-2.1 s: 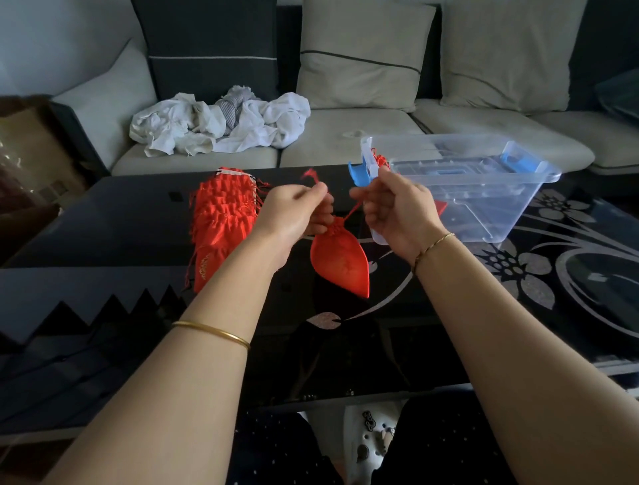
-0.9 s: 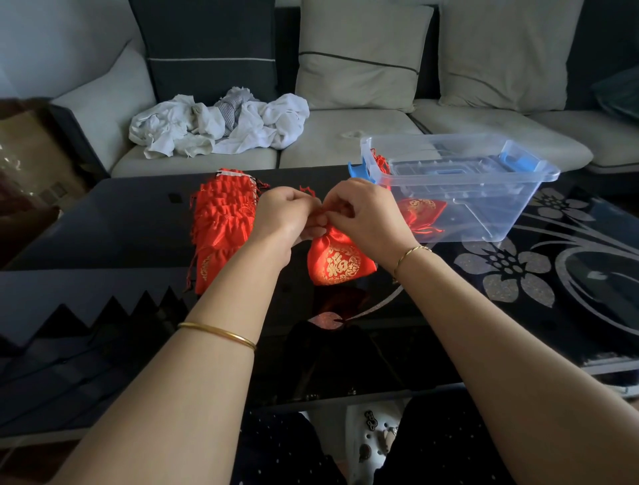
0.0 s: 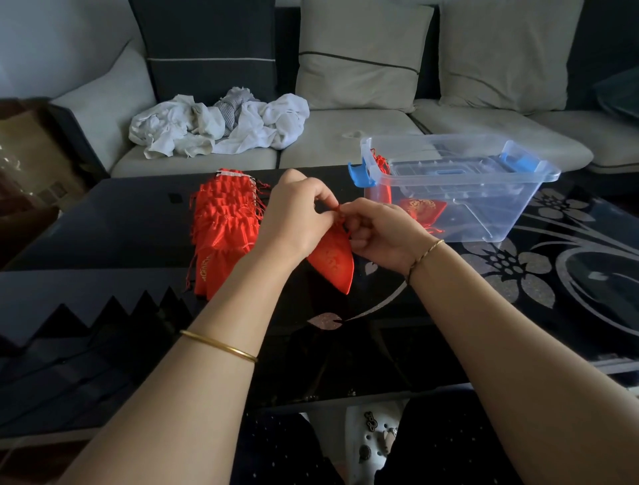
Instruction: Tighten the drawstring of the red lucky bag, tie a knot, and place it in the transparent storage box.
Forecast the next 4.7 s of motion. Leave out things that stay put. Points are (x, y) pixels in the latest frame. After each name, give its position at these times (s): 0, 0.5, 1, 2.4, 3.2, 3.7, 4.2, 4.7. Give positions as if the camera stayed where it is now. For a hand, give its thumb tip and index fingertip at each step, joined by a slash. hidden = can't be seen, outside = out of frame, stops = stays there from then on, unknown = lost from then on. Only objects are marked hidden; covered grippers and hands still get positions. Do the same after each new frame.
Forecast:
red drawstring bag with gold emblem: (333, 256) (335, 258) (352, 223) (398, 191) stops
small plain red drawstring bag: hidden hidden hidden hidden (327, 253) (339, 260) (337, 255) (340, 244)
left hand: (335, 209)/(335, 201) (321, 204)/(322, 211) (337, 174)/(340, 170) (247, 254)/(219, 245) (312, 250)/(315, 229) (286, 239)/(285, 253) (263, 221)/(264, 235) (256, 225)/(257, 219)
right hand: (336, 211)/(345, 215) (360, 208)/(358, 211) (369, 190)/(366, 193) (291, 241)/(284, 239) (345, 247)/(331, 242) (379, 242)/(374, 250) (394, 227)/(393, 240) (407, 223)/(413, 225)

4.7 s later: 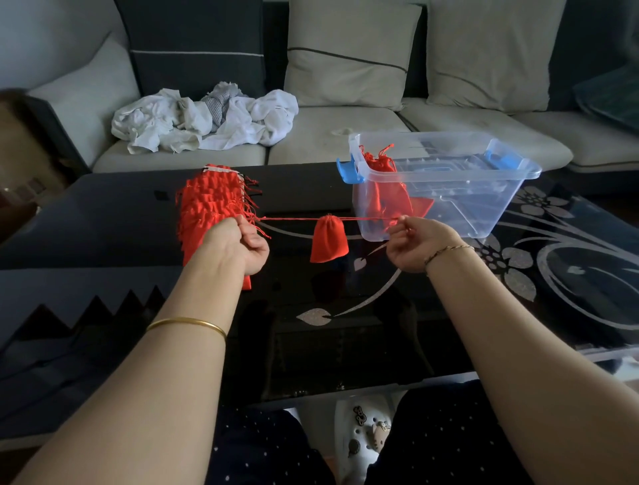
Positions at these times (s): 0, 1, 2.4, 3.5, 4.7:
small plain red drawstring bag: (329, 240) (320, 258) (330, 246) (329, 258) (335, 256)
left hand: (244, 221)/(245, 214) (327, 198)/(340, 200) (294, 195)/(309, 208) (340, 224)/(339, 232) (324, 218)/(330, 213)
right hand: (395, 219)/(401, 221) (338, 199)/(340, 223) (356, 193)/(359, 209) (354, 190)/(336, 215) (334, 225)/(337, 235)

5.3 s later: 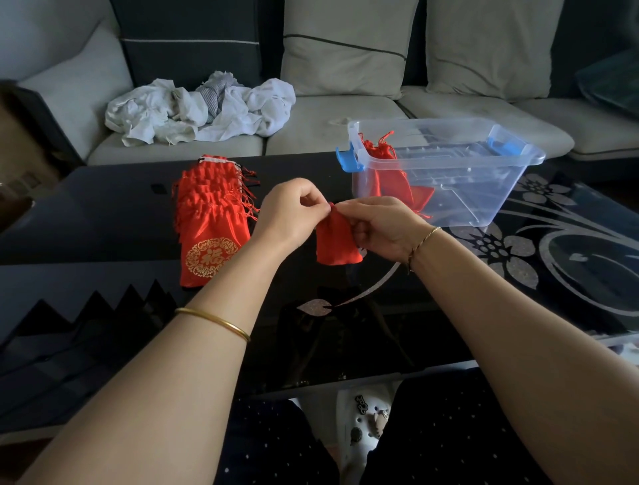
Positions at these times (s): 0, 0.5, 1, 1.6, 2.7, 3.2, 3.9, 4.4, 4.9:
small plain red drawstring bag: (337, 238) (343, 235) (364, 228) (417, 143) (415, 179) stops
red drawstring bag with gold emblem: (211, 247) (211, 247) (211, 247) (211, 247) (223, 243) (246, 235) (314, 235) stops
left hand: (328, 204)/(327, 209) (321, 202)/(325, 204) (362, 182)/(364, 187) (345, 135)/(358, 137) (215, 249)/(174, 240) (246, 233)/(248, 235) (297, 194)/(296, 194) (268, 182)/(284, 189) (255, 191)/(251, 220)
right hand: (336, 209)/(334, 213) (356, 209)/(356, 215) (370, 207)/(369, 210) (432, 120)/(433, 117) (286, 244)/(273, 242) (276, 224)/(276, 237) (355, 207)/(349, 191) (363, 185)/(360, 187) (366, 191)/(367, 215)

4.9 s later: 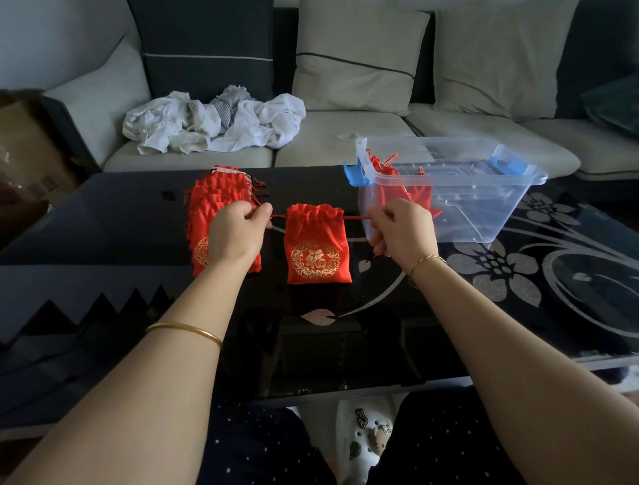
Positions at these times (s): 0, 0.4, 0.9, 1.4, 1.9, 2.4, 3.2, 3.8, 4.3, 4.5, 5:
red drawstring bag with gold emblem: (318, 246) (320, 241) (311, 256) (331, 272) (320, 257) (330, 259) (321, 255) (335, 265) (332, 261) (329, 261) (335, 255)
left hand: (265, 202)/(260, 229) (248, 208)/(245, 205) (339, 195)/(342, 189) (333, 179)/(347, 186) (335, 201)/(353, 189) (331, 185)/(336, 168) (305, 174)/(316, 193) (333, 200)/(339, 208) (316, 199)/(321, 205) (312, 200)/(319, 206) (333, 204)/(335, 195)
right hand: (372, 205)/(373, 227) (402, 198)/(401, 210) (352, 144)/(344, 178) (336, 177)/(331, 202) (338, 192)/(324, 199) (335, 198)/(327, 211) (378, 189)/(376, 199) (354, 185)/(347, 197) (324, 214)/(325, 207) (327, 206)/(319, 205) (336, 208)/(339, 211)

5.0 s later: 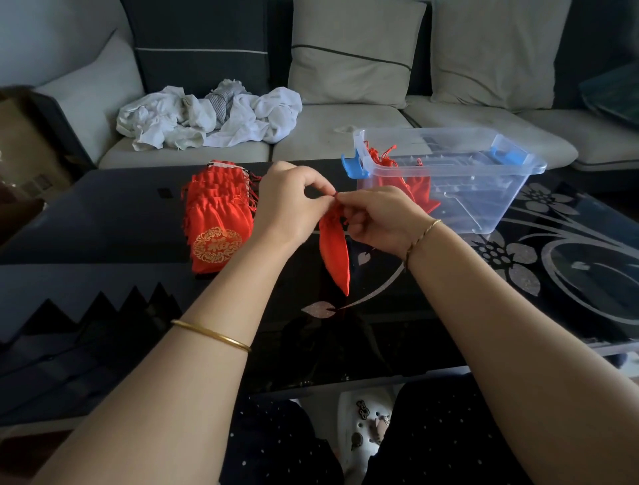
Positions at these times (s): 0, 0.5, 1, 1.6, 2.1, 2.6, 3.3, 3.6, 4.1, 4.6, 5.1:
red drawstring bag with gold emblem: (334, 247) (334, 243) (337, 240) (434, 104) (420, 186) stops
red drawstring bag with gold emblem: (218, 235) (218, 235) (218, 235) (218, 235) (218, 235) (225, 224) (273, 272) (269, 271) (327, 234) (328, 246) (327, 246)
red drawstring bag with gold emblem: hidden hidden hidden hidden hidden hidden (275, 295) (272, 296) (279, 272) stops
left hand: (332, 196)/(334, 187) (314, 190)/(315, 195) (336, 189)/(341, 192) (363, 126)/(374, 131) (329, 155)/(332, 146) (241, 245)/(218, 234) (244, 243)/(219, 231) (233, 231)/(224, 226) (311, 194)/(313, 191) (307, 207)/(309, 204) (273, 203)/(274, 209)
right hand: (335, 200)/(338, 203) (358, 196)/(355, 200) (341, 221)/(353, 216) (444, 82)/(440, 94) (414, 147)/(412, 144) (302, 219)/(291, 218) (291, 264)/(301, 267) (285, 265)/(295, 255) (362, 213)/(352, 203) (375, 214)/(363, 206) (382, 207)/(379, 219)

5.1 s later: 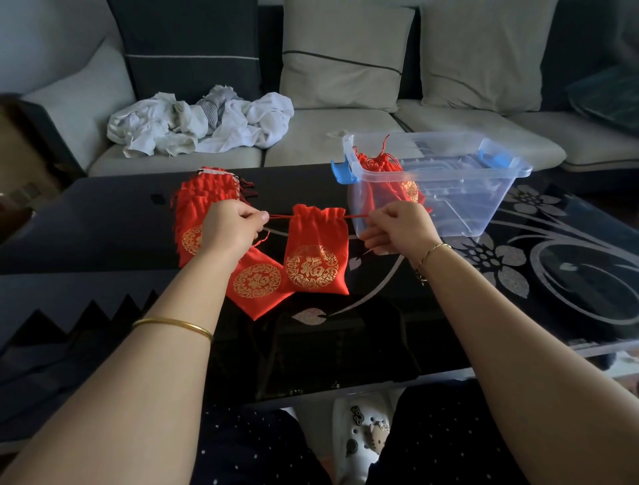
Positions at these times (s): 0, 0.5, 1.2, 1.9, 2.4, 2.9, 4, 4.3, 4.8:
red drawstring bag with gold emblem: (316, 252) (325, 235) (322, 250) (332, 250) (339, 262) (338, 266) (341, 260) (341, 263) (336, 257)
left hand: (262, 210)/(263, 216) (239, 199)/(243, 197) (340, 186)/(341, 190) (329, 178)/(334, 180) (341, 200)/(357, 185) (337, 190)/(346, 173) (325, 181)/(332, 199) (352, 201)/(350, 211) (325, 194)/(331, 199)
right hand: (371, 213)/(368, 224) (400, 205)/(402, 204) (341, 145)/(331, 175) (347, 177)/(353, 198) (344, 191)/(335, 201) (343, 193)/(330, 204) (384, 161)/(381, 184) (361, 153)/(347, 182) (333, 218)/(337, 206)

